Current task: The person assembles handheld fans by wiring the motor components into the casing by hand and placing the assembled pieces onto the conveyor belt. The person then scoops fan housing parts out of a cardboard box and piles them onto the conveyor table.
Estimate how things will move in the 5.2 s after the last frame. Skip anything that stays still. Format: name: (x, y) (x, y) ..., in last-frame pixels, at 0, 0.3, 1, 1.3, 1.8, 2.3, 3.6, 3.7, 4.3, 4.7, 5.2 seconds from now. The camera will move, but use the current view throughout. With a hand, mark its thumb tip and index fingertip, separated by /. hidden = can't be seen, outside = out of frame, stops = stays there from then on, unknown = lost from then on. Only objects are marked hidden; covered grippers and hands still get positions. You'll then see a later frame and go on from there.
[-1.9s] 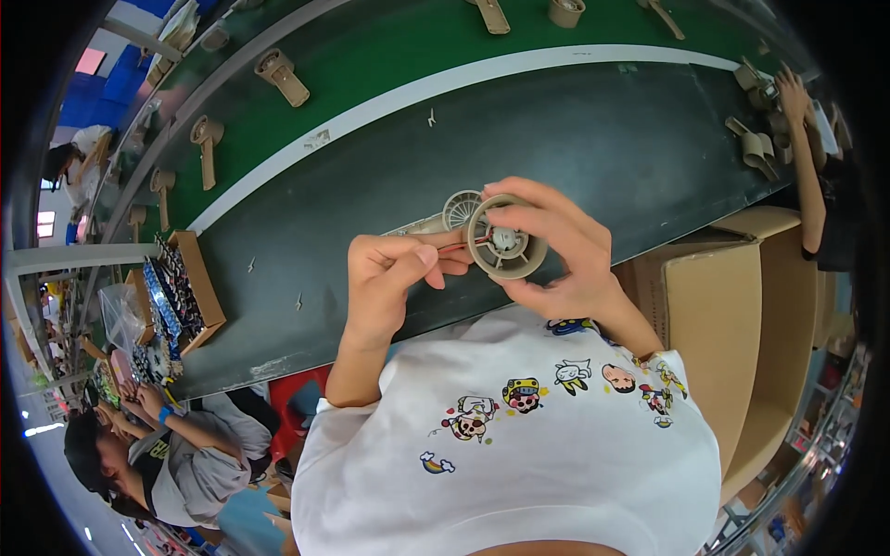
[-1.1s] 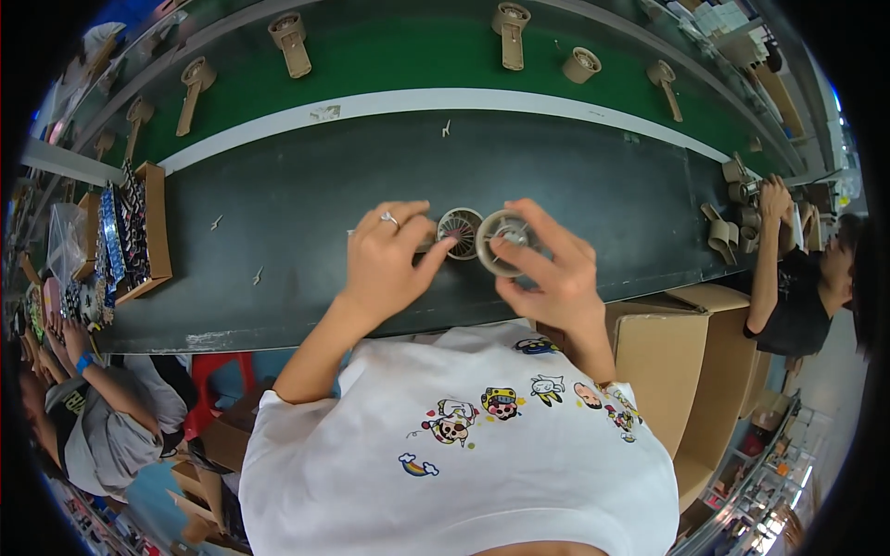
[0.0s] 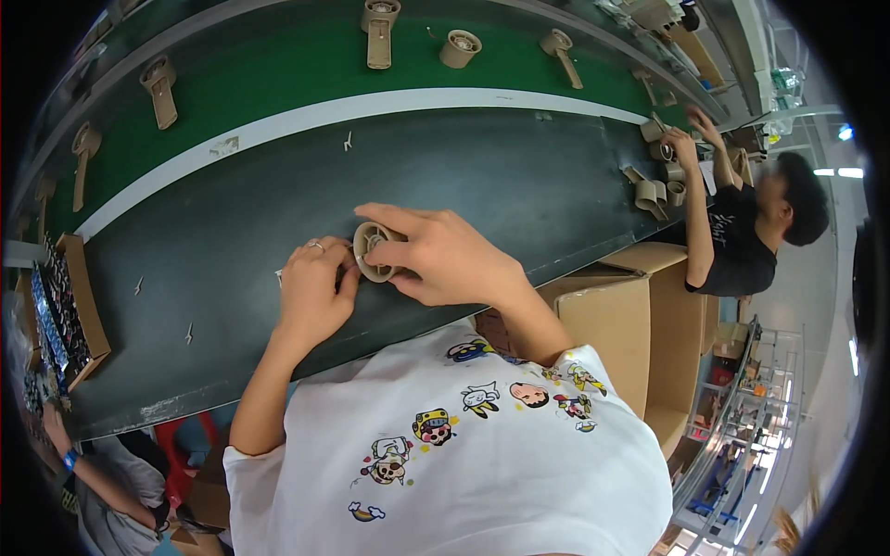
beige fan casing with handle: (345, 264) (333, 274) (335, 271) (329, 275) (322, 288) (216, 176) (113, 115) stops
round beige fan motor unit with silver hub: (378, 250) (374, 254) (373, 242) (368, 250) (358, 264) (232, 152) (115, 93) stops
beige fan casing with handle: hidden hidden hidden hidden hidden hidden (696, 336) (687, 310) (380, 248) (362, 217) (345, 208)
round beige fan motor unit with silver hub: (460, 49) (460, 49) (460, 49) (460, 49) (460, 49) (460, 49) (478, 60) (526, 107) (228, 362) (228, 318) (240, 267)
left hand: (352, 272)/(350, 267) (343, 273)/(336, 270) (338, 253)/(335, 248) (328, 255)/(326, 252) (312, 272)/(310, 271) (184, 206)/(183, 210) (364, 60)/(363, 24) (358, 75)/(359, 37) (233, 333)/(204, 259) (250, 309)/(221, 232) (213, 284)/(223, 205)
right hand: (401, 271)/(385, 263) (394, 288)/(388, 266) (394, 256)/(391, 237) (395, 261)/(388, 240) (399, 248)/(382, 250) (650, 324)/(641, 322) (694, 376)/(704, 333) (699, 360)/(700, 300) (437, 234)/(336, 206) (370, 138)/(295, 160) (335, 242)/(358, 147)

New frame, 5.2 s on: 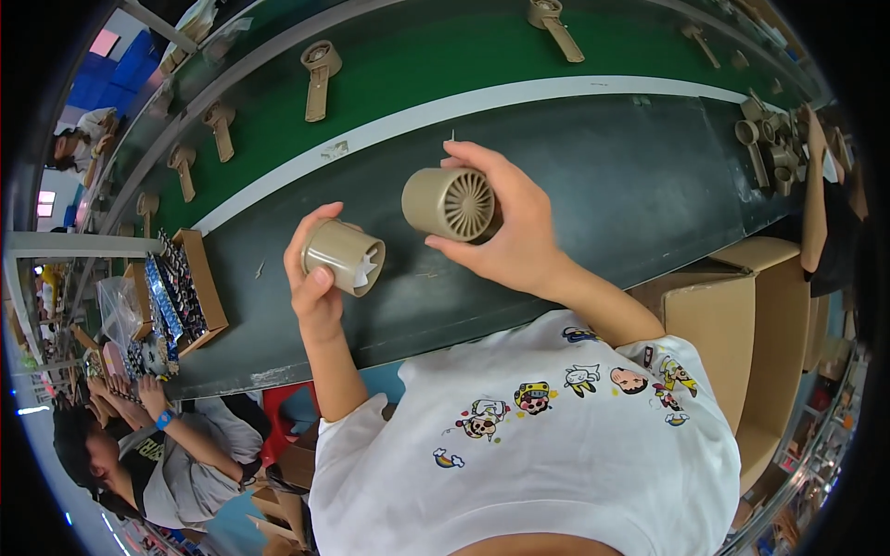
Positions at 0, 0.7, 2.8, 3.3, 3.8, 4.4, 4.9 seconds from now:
beige fan casing with handle: (448, 203) (440, 214) (446, 223) (446, 223) (448, 225) (452, 219) (466, 214)
round beige fan motor unit with silver hub: (342, 257) (425, 248) (517, 263) (513, 257) (524, 225) (489, 189) (499, 198)
left hand: (325, 270)/(335, 203) (441, 277)/(410, 210) (451, 271)/(467, 277) (451, 272)/(465, 292) (457, 254)/(436, 226) (439, 247)/(436, 217) (474, 225)/(468, 215)
right hand: (438, 234)/(448, 150) (451, 244)/(467, 192) (513, 287)/(505, 264) (505, 279)/(500, 253) (523, 247)/(505, 227) (485, 209)/(478, 184) (474, 203)/(483, 178)

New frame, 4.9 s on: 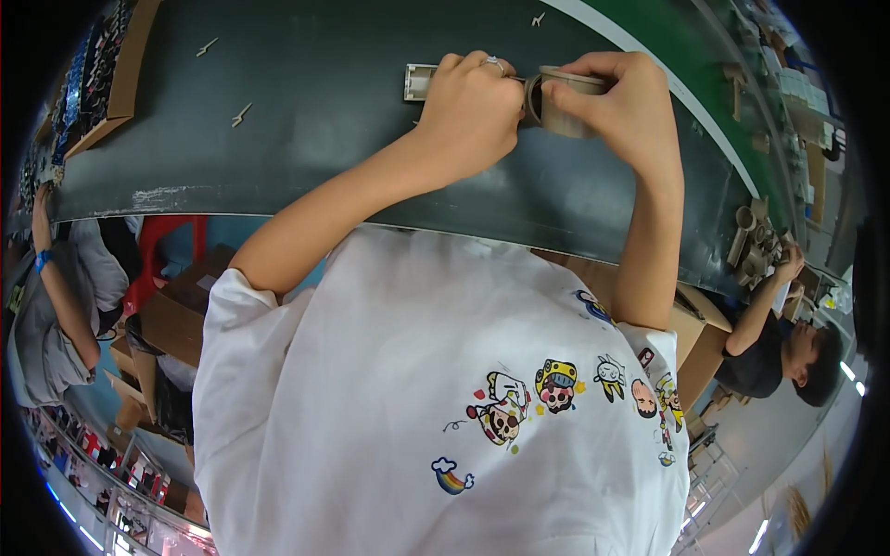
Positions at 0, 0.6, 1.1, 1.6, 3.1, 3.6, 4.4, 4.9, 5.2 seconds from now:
beige fan casing with handle: (512, 95) (516, 96) (529, 111) (518, 111) (521, 116) stops
round beige fan motor unit with silver hub: (570, 103) (577, 104) (588, 115) (567, 95) (568, 120) (563, 120) (553, 122) stops
left hand: (509, 111)/(509, 97) (515, 106)/(521, 93) (513, 98)/(506, 90) (515, 104)/(505, 95) (518, 108)/(520, 101) (508, 106)/(513, 100) (491, 108)/(492, 99) (507, 116)/(498, 114) (506, 116)/(497, 116)
right hand: (553, 89)/(565, 74) (571, 93)/(583, 92) (568, 113)/(583, 95) (548, 121)/(573, 109) (567, 154)/(600, 146) (558, 158)/(592, 151) (565, 128)/(581, 147) (556, 128)/(579, 149) (543, 137)/(576, 153)

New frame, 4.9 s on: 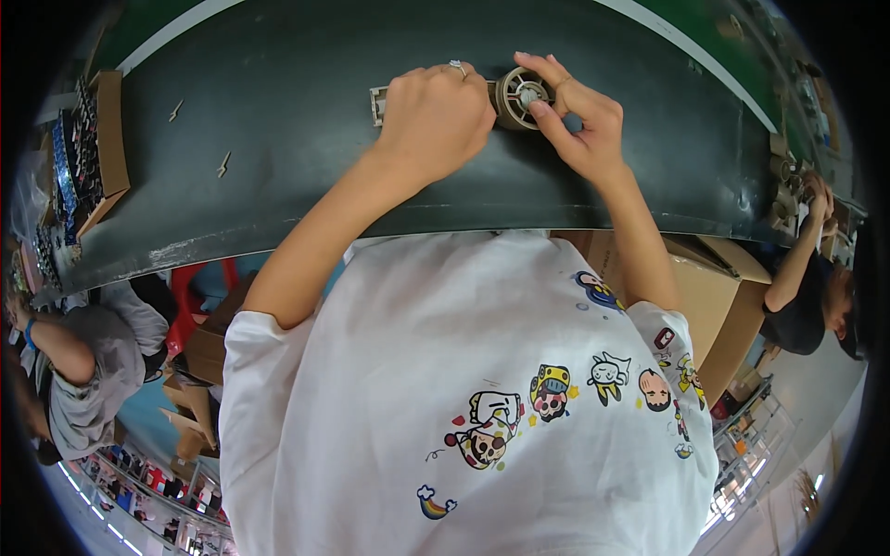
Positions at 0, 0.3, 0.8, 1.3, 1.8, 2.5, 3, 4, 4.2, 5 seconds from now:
beige fan casing with handle: (487, 101) (482, 103) (475, 102) (474, 107) (466, 97) outside outside stops
round beige fan motor unit with silver hub: (524, 97) (526, 99) (524, 98) (524, 105) (523, 97) outside outside hidden hidden hidden
beige fan casing with handle: hidden hidden hidden hidden hidden hidden hidden (702, 384) (771, 379) hidden
round beige fan motor unit with green hub: hidden hidden hidden hidden (724, 6) (724, 6) (724, 6) outside (692, 10) (309, 60)
left hand: (481, 98)/(471, 98) (479, 99)/(469, 101) (467, 102)/(458, 106) (449, 116)/(436, 110) (439, 124)/(444, 79) outside unknown
right hand: (535, 99)/(566, 116) (525, 112)/(563, 121) (506, 124)/(558, 127) (502, 129)/(559, 128) (501, 117)/(546, 117) (782, 239)/(777, 248) (626, 319)/(635, 320) (702, 361)/(701, 362) (786, 348)/(813, 342) outside

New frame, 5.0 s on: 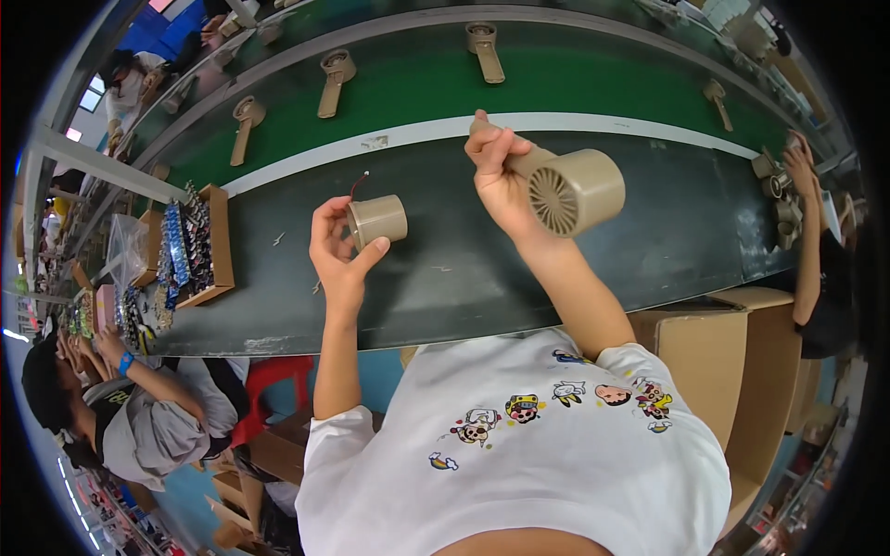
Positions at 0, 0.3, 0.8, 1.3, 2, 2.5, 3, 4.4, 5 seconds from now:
beige fan casing with handle: (553, 181) (543, 151) (507, 175) (528, 209) (528, 209) (528, 209) (528, 209) (482, 237) (480, 247)
round beige fan motor unit with green hub: (377, 221) (376, 210) (351, 200) (404, 192) (511, 229) (544, 236) (555, 233) (546, 254) (531, 226)
left hand: (387, 239)/(349, 199) (386, 235)/(347, 197) (356, 225)/(314, 205) (399, 229)/(343, 200) (485, 256)/(489, 216) (477, 235)/(489, 205) (487, 232)/(494, 240) (491, 257)/(480, 256) (482, 269)/(477, 248)
right hand: (517, 129)/(487, 112) (512, 133)/(493, 108) (526, 191)/(577, 162) (539, 278)/(538, 276) (472, 280)/(488, 209) (524, 274)/(508, 220) (512, 263)/(536, 204) (533, 271)/(539, 252) (524, 244)/(523, 228)

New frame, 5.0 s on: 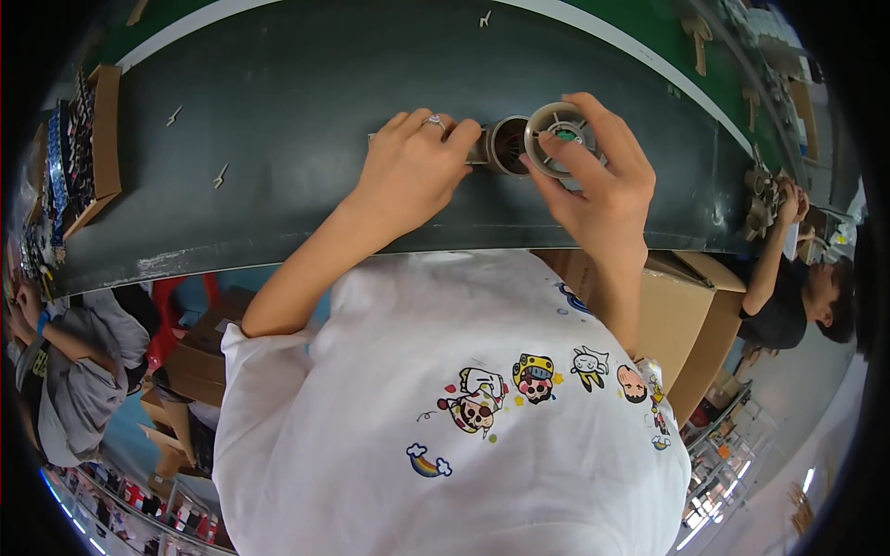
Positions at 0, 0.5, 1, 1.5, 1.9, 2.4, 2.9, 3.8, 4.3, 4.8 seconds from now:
beige fan casing with handle: (484, 147) (477, 147) (473, 143) (474, 147) (471, 147) (475, 150) (487, 158) (489, 168) (482, 163) (472, 153)
round beige fan motor unit with green hub: (565, 140) (534, 140) (527, 130) (530, 138) (527, 141) (521, 145) (534, 165) (534, 173) (531, 166) (508, 146)
left hand: (460, 169)/(462, 142) (468, 156)/(464, 152) (467, 143)/(464, 139) (455, 135)/(450, 133) (449, 141)/(448, 137) (441, 147)/(439, 145) (449, 174)/(447, 169) (451, 185)/(451, 178) (449, 183)/(447, 177) (424, 184)/(422, 177)
right hand: (536, 155)/(550, 139) (530, 179)/(530, 145) (511, 162)/(528, 134) (538, 173)/(536, 145) (536, 180)/(537, 151) (528, 179)/(529, 154) (508, 191)/(559, 128) (515, 188)/(554, 140) (513, 191)/(547, 129) (490, 177)/(516, 107)

